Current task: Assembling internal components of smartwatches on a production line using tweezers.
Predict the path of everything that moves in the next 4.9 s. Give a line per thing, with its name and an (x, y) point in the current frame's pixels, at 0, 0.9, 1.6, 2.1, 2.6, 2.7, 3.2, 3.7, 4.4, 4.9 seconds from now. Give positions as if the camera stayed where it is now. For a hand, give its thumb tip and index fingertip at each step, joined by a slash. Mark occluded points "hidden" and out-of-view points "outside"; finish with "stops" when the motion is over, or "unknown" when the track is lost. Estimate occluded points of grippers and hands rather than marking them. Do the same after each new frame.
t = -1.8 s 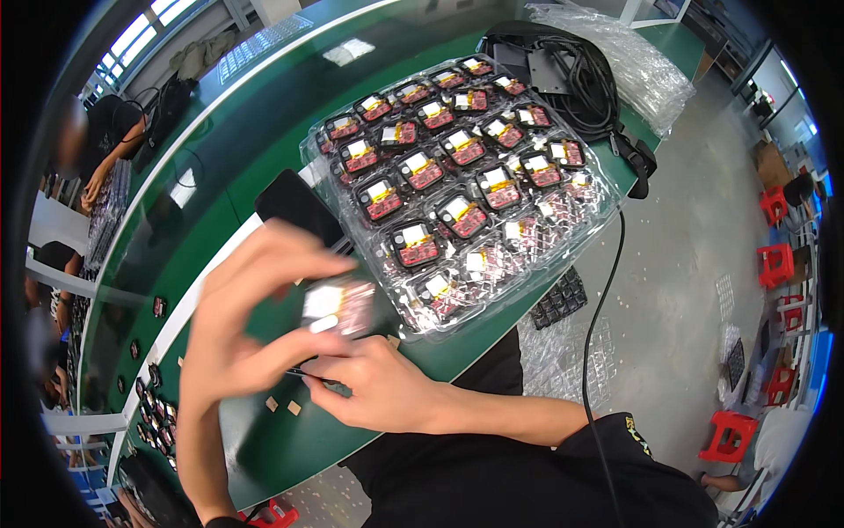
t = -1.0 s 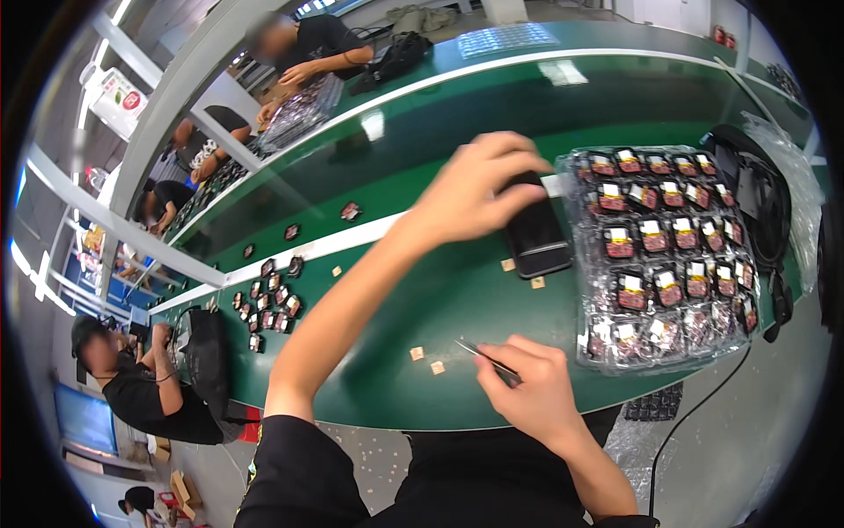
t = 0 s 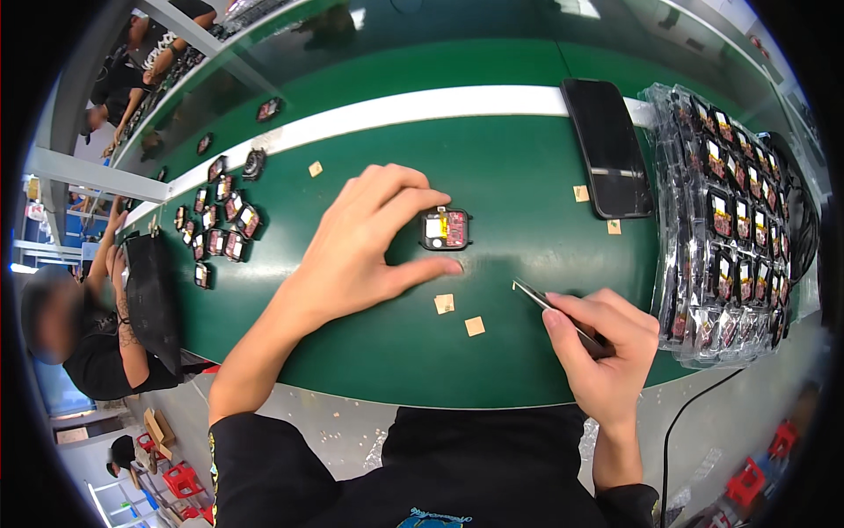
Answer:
metal tweezers: (561, 317) (530, 307) (518, 307) (516, 312) (534, 319) (544, 329) (544, 327) (555, 345) (558, 337) (555, 336)
open smartwatch case: (446, 230) (471, 290) (461, 298) (462, 304) (466, 295) (457, 291) (761, 335) (770, 328) stops
open smartwatch case: (269, 110) (269, 110) (269, 110) (269, 110) (269, 110) (269, 110) (269, 110) (269, 110) (269, 110) (388, 74)
left hand: (438, 267)/(443, 197) (457, 338)/(473, 261) (446, 347)/(460, 271) (448, 351)/(461, 279) (448, 337)/(465, 268) (446, 324)/(464, 258) (735, 353)/(766, 316) (733, 341)/(768, 345) (493, 99)/(500, 54) (385, 90)/(401, 51)
right hand: (551, 311)/(554, 294) (531, 307)/(523, 290) (529, 310)/(519, 293) (522, 314)/(513, 299) (536, 323)/(536, 311) (545, 331)/(548, 317) (539, 332)/(534, 319) (533, 343)/(531, 316) (547, 333)/(545, 321) (546, 331)/(546, 316)

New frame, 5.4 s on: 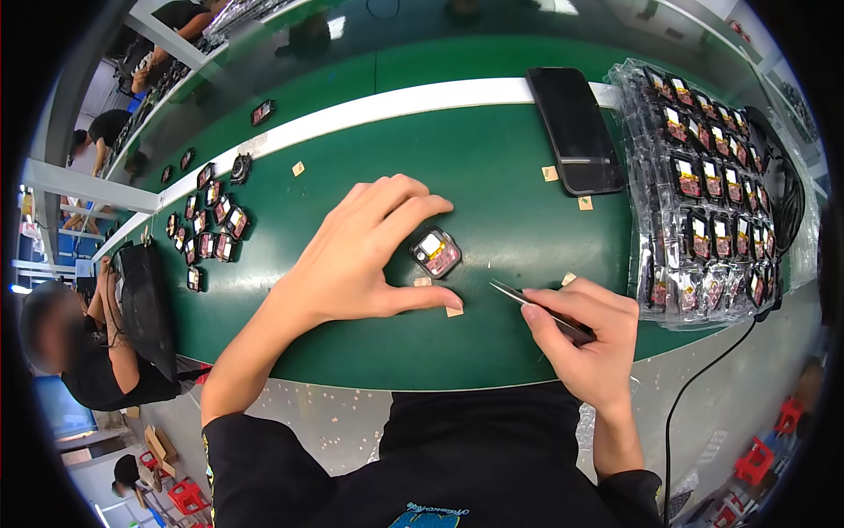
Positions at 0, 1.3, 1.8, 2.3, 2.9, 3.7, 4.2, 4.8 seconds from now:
metal tweezers: (541, 309) (499, 291) (495, 297) (494, 301) (526, 326) (534, 317) (526, 318) (548, 305)
open smartwatch case: (437, 252) (452, 288) (445, 296) (443, 300) (445, 275) (743, 290) stops
open smartwatch case: (262, 112) (262, 112) (262, 112) (262, 112) (262, 112) (262, 112) (322, 136) (436, 192)
left hand: (439, 290)/(450, 219) (441, 336)/(448, 264) (432, 345)/(440, 270) (431, 344)/(440, 280) (430, 310)/(444, 247) (678, 196)/(711, 178) (373, 97)/(374, 79) (447, 242)/(444, 155)
right hand: (530, 306)/(529, 289) (517, 299)/(506, 279) (511, 302)/(497, 286) (507, 306)/(493, 292) (513, 326)/(515, 311) (523, 318)/(521, 305) (509, 321)/(510, 308) (534, 309)/(537, 288)

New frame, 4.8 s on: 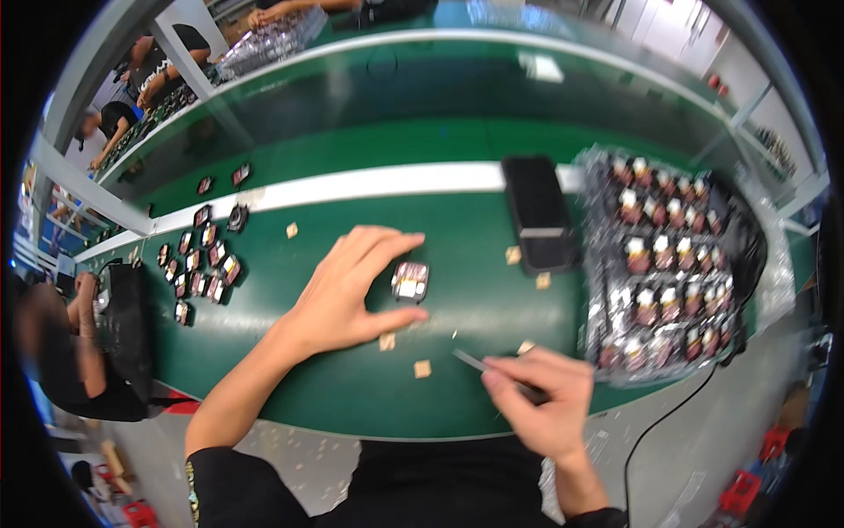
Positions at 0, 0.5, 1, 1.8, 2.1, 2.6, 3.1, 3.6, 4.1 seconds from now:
metal tweezers: (501, 376) (625, 484) (487, 371) (487, 370) (469, 360) (479, 373) (476, 376) (481, 380) (478, 388)
open smartwatch case: (410, 280) (405, 290) (432, 356) (432, 353) (431, 355) (422, 360) (422, 364) (426, 357) (661, 366)
left hand: (416, 318)/(419, 243) (399, 314)/(390, 264) (420, 389)/(435, 336) (420, 391)/(428, 331) (417, 390)/(427, 334) (402, 403)/(420, 338) (404, 403)/(419, 345) (411, 389)/(426, 333) (624, 389)/(663, 350)
right hand: (489, 379)/(492, 361) (591, 498)/(609, 452) (491, 375)/(488, 365) (481, 370)/(476, 355) (478, 370)/(470, 351) (479, 374)/(469, 361) (478, 374)/(466, 361) (487, 386)/(485, 373) (472, 393)/(473, 383)

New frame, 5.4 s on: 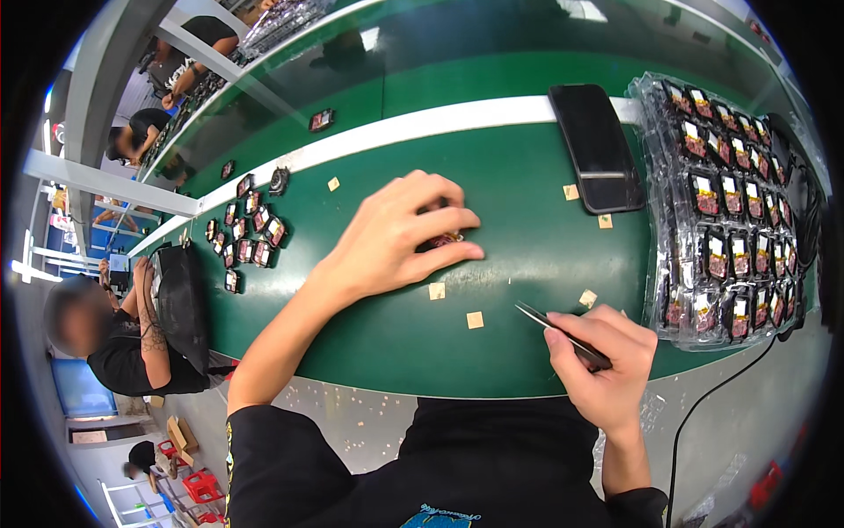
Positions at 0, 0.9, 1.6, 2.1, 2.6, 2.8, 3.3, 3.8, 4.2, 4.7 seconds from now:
metal tweezers: (563, 335) (533, 325) (513, 313) (512, 319) (518, 320) (516, 318) (514, 318) (512, 319) (547, 368) (613, 426)
open smartwatch case: (440, 232) (473, 313) (470, 312) (464, 319) (462, 318) (463, 315) (462, 312) (463, 312) (459, 303) (695, 309)
left hand: (466, 257)/(468, 224) (460, 345)/(474, 285) (456, 352)/(468, 279) (445, 360)/(465, 289) (445, 363)/(462, 292) (446, 364)/(463, 290) (448, 366)/(462, 285) (449, 358)/(460, 289) (441, 336)/(455, 283) (641, 317)/(662, 229)
right hand: (553, 331)/(554, 314) (530, 324)/(521, 312) (528, 323)/(518, 301) (530, 324)/(515, 307) (530, 324)/(515, 306) (531, 323)/(516, 306) (530, 324)/(514, 310) (530, 325)/(516, 313) (542, 375)/(554, 350) (610, 415)/(605, 420)

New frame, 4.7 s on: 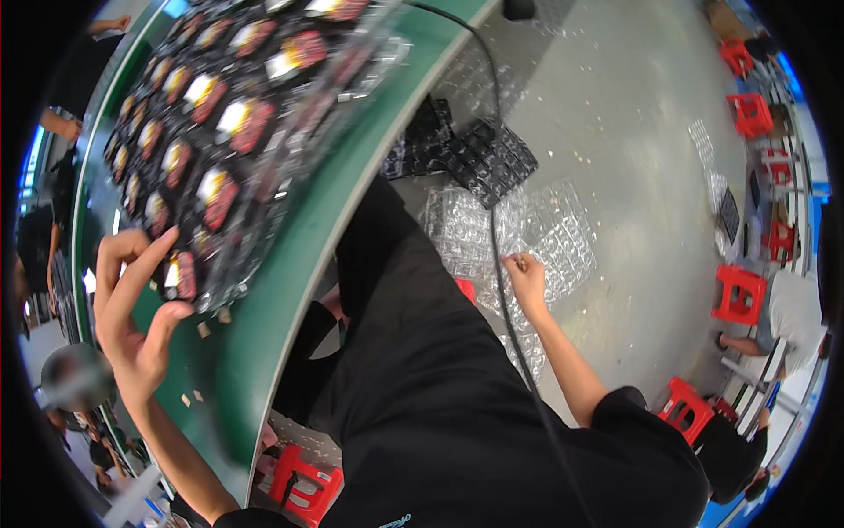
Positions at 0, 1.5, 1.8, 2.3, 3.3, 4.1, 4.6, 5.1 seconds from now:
metal tweezers: (520, 261) hidden hidden hidden (468, 309) (197, 364) (195, 369) (199, 371)
open smartwatch case: hidden (127, 297) (128, 301) (127, 305) (176, 368) (197, 384) (198, 385) (198, 392)
black plastic tray: (488, 161) (745, 101) hidden (229, 20) (218, 94) stops
left hand: (200, 317)/(161, 240) (136, 295)/(122, 276) (140, 302)/(125, 287) (140, 304)/(126, 288) (195, 384)/(166, 358) (214, 408)/(184, 370) (216, 412)/(184, 374) (211, 423)/(187, 377)

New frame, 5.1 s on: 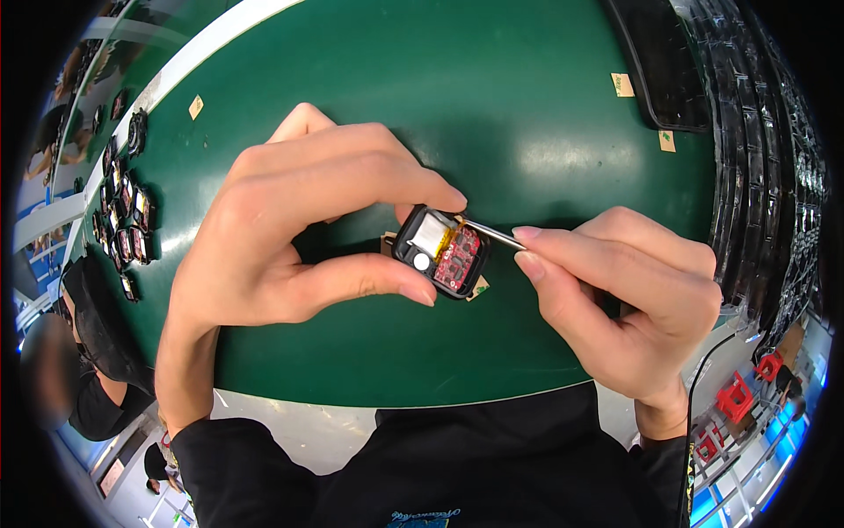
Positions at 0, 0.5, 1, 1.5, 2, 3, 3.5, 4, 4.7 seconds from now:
metal tweezers: (525, 249) (526, 258) (574, 262) (557, 276) (530, 282) (584, 287) (593, 283) (554, 273) (540, 266)
open smartwatch case: (113, 36) (113, 36) (113, 36) (113, 36) (113, 36) (480, 64) (364, 177) (445, 247) (441, 248)
left hand: (421, 326)/(433, 199) (425, 326)/(428, 214) (430, 291)/(453, 195) unknown
right hand: (541, 256)/(528, 230) (536, 261)/(523, 235) (559, 263)/(574, 231) (534, 282)/(535, 254) (522, 290)/(518, 263) (561, 280)/(569, 254) (569, 272)/(576, 250) (538, 266)/(534, 257) (535, 260)/(526, 244)

